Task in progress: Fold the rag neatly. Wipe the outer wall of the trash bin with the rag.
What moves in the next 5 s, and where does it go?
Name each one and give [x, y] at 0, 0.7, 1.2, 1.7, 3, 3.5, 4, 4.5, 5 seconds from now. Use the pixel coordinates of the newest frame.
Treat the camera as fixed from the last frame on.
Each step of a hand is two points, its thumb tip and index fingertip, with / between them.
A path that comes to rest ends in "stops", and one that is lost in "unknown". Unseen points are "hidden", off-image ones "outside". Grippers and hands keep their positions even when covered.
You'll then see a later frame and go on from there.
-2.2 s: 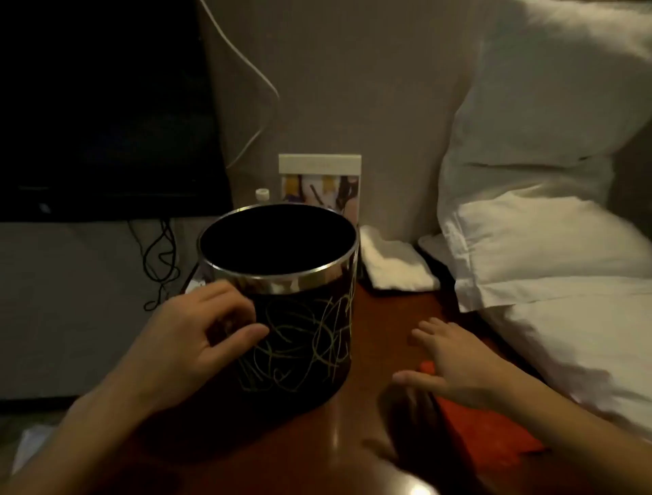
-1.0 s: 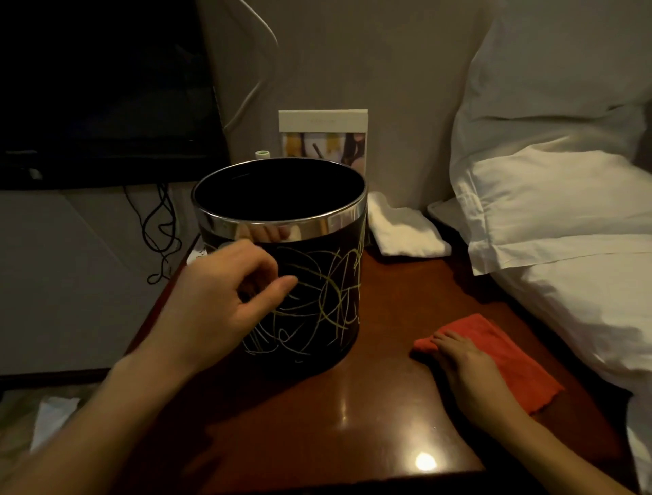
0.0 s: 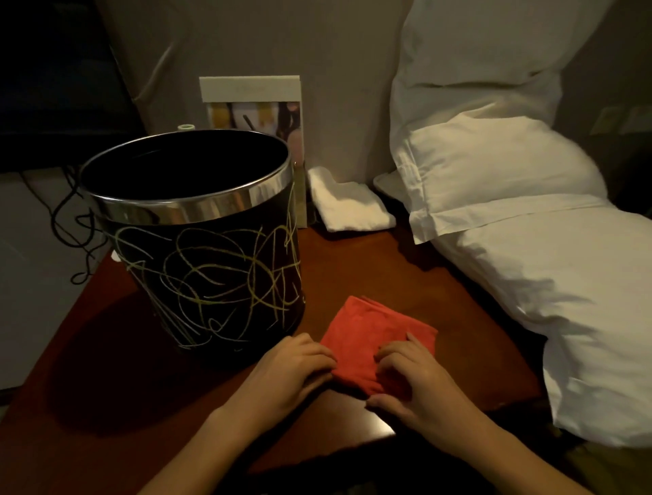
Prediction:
red rag: [372, 339] [367, 341] [360, 339] [318, 310] [268, 289] [246, 262] [227, 291] [224, 277] [200, 280]
black trash bin with a chrome rim: [209, 250] [209, 250] [209, 250] [209, 250] [209, 268] stops
left hand: [336, 373]/[340, 366] [337, 309]/[338, 308] [305, 337]/[309, 319] [140, 243]/[151, 224] [193, 201]/[195, 213] [193, 199]/[193, 208] stops
right hand: [363, 400]/[374, 377] [383, 319]/[387, 325] [315, 375]/[316, 321] [306, 310]/[310, 301] [267, 272]/[277, 261] [249, 246]/[261, 242] [230, 270]/[244, 260] [230, 265]/[244, 253] [211, 258]/[230, 245]

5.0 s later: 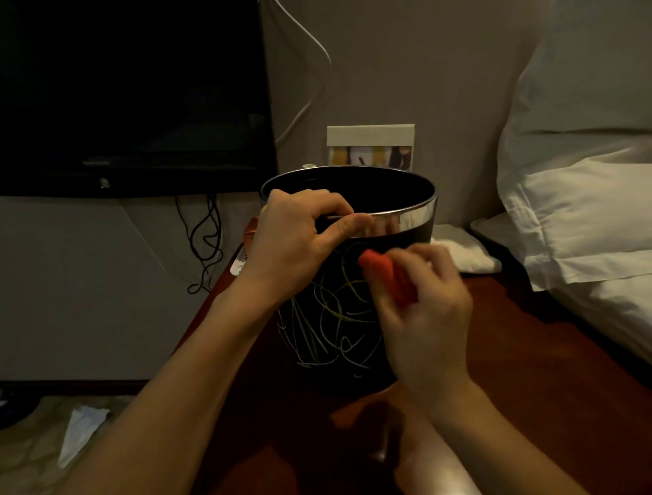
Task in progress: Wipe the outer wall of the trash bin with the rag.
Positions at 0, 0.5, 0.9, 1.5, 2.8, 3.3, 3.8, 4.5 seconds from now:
red rag: [387, 276] [445, 282] [440, 281] [401, 296] [391, 290] [413, 271] [431, 291] [430, 250]
left hand: [367, 211]/[358, 220] [381, 215]/[368, 215] [365, 222]/[376, 211] [371, 220]/[374, 204] [369, 218]/[370, 205] [360, 219]/[361, 212] [390, 211]/[380, 215] [377, 221]/[373, 218]
right hand: [368, 266]/[381, 257] [423, 272]/[428, 265] [416, 268]/[429, 263] [381, 281]/[393, 273] [372, 283]/[382, 273] [389, 268]/[399, 261] [409, 281]/[416, 285] [407, 244]/[417, 251]

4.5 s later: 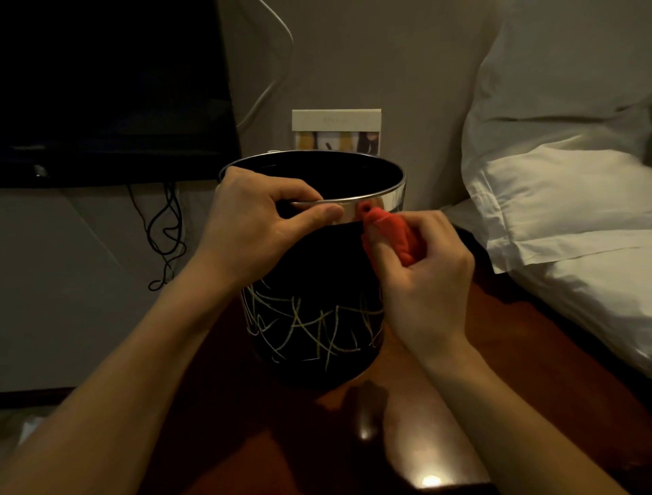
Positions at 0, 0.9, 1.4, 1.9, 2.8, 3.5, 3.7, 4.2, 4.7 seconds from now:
red rag: [395, 236] [369, 298] [379, 295] [372, 278] [384, 248] [370, 246] [347, 299] [364, 295] [363, 304]
left hand: [340, 206]/[336, 203] [335, 211]/[330, 202] [319, 210]/[319, 205] [313, 190]/[308, 205] [340, 195]/[335, 208] [336, 197]/[333, 208] [330, 195]/[328, 208] [329, 194]/[326, 207] [323, 198]/[319, 206]
right hand: [372, 230]/[382, 237] [346, 292]/[357, 285] [357, 289]/[368, 279] [349, 273]/[361, 265] [364, 231]/[377, 233] [347, 239]/[360, 230] [328, 290]/[341, 276] [345, 285]/[357, 274] [340, 296]/[351, 286]

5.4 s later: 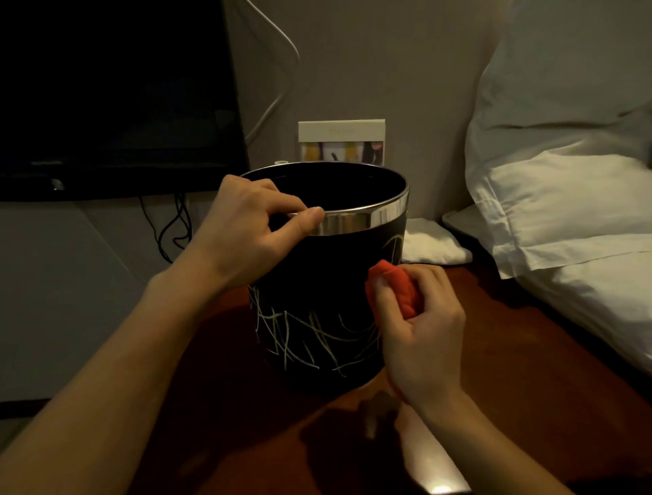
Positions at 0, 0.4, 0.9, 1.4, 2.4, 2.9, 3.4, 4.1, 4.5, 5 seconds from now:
red rag: [396, 289] [414, 285] [403, 260] [403, 248] [398, 243] [385, 307] [404, 300] [405, 236] [385, 265] [378, 258]
left hand: [321, 203]/[323, 215] [366, 214]/[357, 215] [346, 219]/[335, 219] [342, 219]/[334, 218] [340, 217]/[332, 219] [324, 205]/[313, 222] [391, 223]/[360, 225] [334, 232]/[318, 235] stops
right hand: [380, 276]/[386, 277] [401, 270]/[406, 273] [385, 247]/[393, 249] [379, 246]/[386, 248] [378, 234]/[384, 239] [362, 297]/[373, 291] [384, 288]/[394, 283] [383, 221]/[396, 223] [364, 257]/[372, 255] [365, 240]/[371, 243]

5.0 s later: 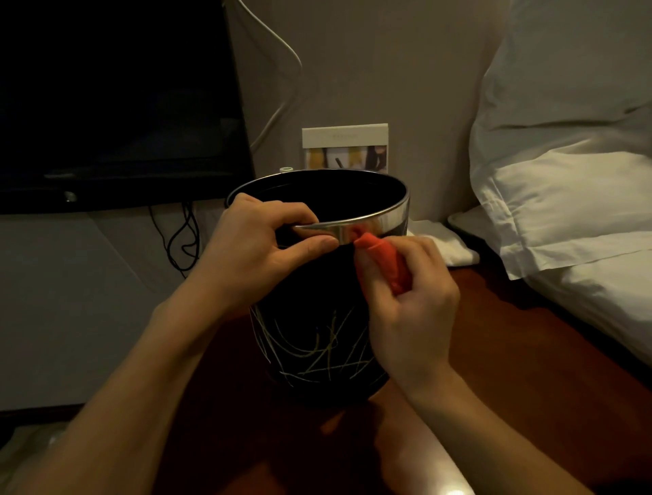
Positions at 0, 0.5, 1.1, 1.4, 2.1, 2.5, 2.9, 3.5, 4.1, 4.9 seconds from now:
red rag: [384, 261] [367, 311] [372, 294] [389, 281] [410, 297] [414, 241] [395, 265] [403, 246] [400, 265] [386, 296]
left hand: [340, 239]/[328, 239] [338, 237]/[331, 237] [334, 237]/[330, 231] [331, 239]/[327, 233] [371, 227]/[351, 228] [342, 238]/[329, 232] stops
right hand: [371, 244]/[377, 247] [353, 301]/[361, 291] [356, 286]/[364, 273] [369, 277]/[378, 266] [395, 287]/[405, 277] [397, 228]/[408, 229] [377, 253]/[385, 251] [387, 234]/[393, 237] [381, 255]/[384, 253] [366, 289]/[373, 281]

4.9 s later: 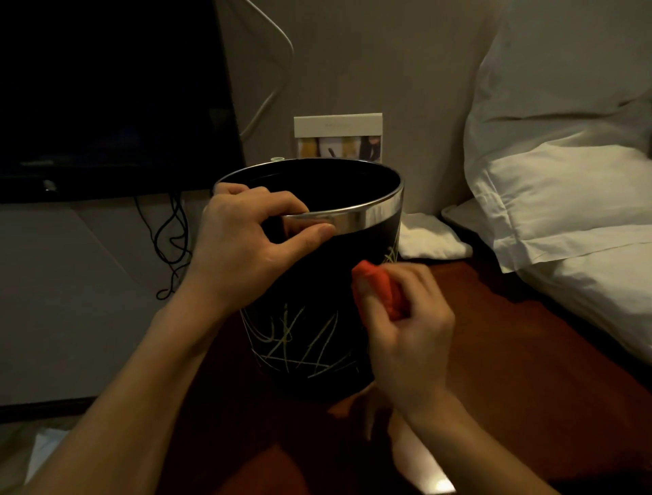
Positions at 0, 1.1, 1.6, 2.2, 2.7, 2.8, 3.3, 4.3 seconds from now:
red rag: [380, 289] [393, 305] [406, 290] [360, 285] [350, 299] [355, 297] [347, 301] [397, 274]
left hand: [331, 226]/[316, 221] [345, 225]/[326, 227] [354, 221]/[340, 219] [326, 228]/[315, 224] stops
right hand: [360, 282]/[367, 274] [369, 293]/[377, 292] [385, 279]/[392, 275] [337, 276]/[350, 266] [327, 292]/[340, 278] [331, 289]/[345, 276] [332, 285]/[347, 271] [384, 250]/[388, 257]

